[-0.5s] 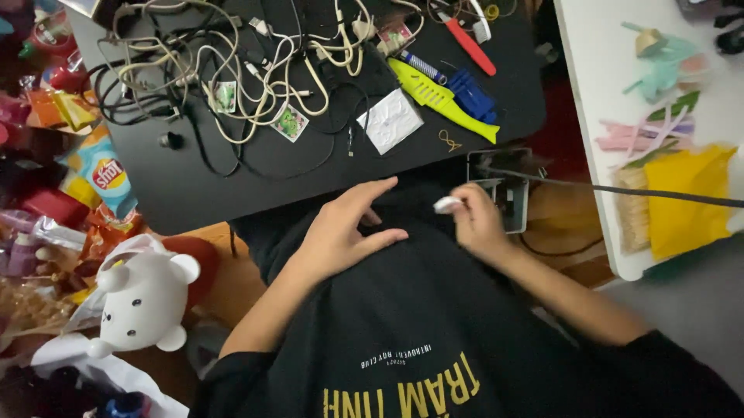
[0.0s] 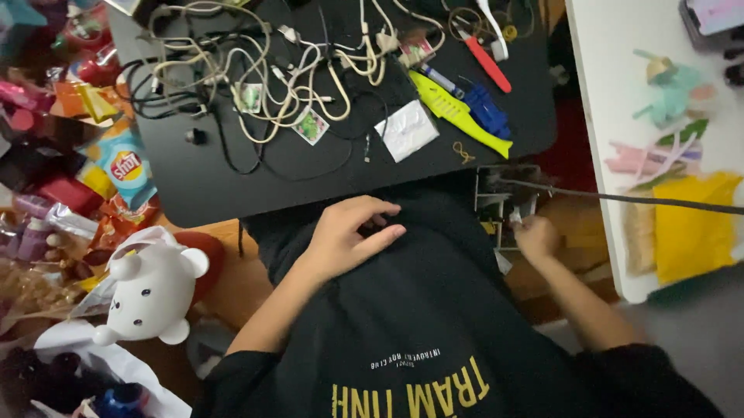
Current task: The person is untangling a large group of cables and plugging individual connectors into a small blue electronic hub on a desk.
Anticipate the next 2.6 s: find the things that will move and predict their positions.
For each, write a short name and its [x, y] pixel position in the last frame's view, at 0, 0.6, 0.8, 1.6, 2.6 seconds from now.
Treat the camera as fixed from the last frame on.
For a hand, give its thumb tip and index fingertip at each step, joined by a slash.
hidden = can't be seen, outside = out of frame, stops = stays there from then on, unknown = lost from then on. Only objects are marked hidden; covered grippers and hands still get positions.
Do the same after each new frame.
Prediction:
left hand: [401, 230]/[401, 209] [385, 223]/[387, 208] [374, 216]/[378, 206] [347, 189]/[343, 188] [350, 189]/[345, 185]
right hand: [514, 228]/[517, 227] [515, 223]/[516, 228] [492, 238]/[503, 248] [379, 163]/[380, 135] [385, 175]/[386, 128]

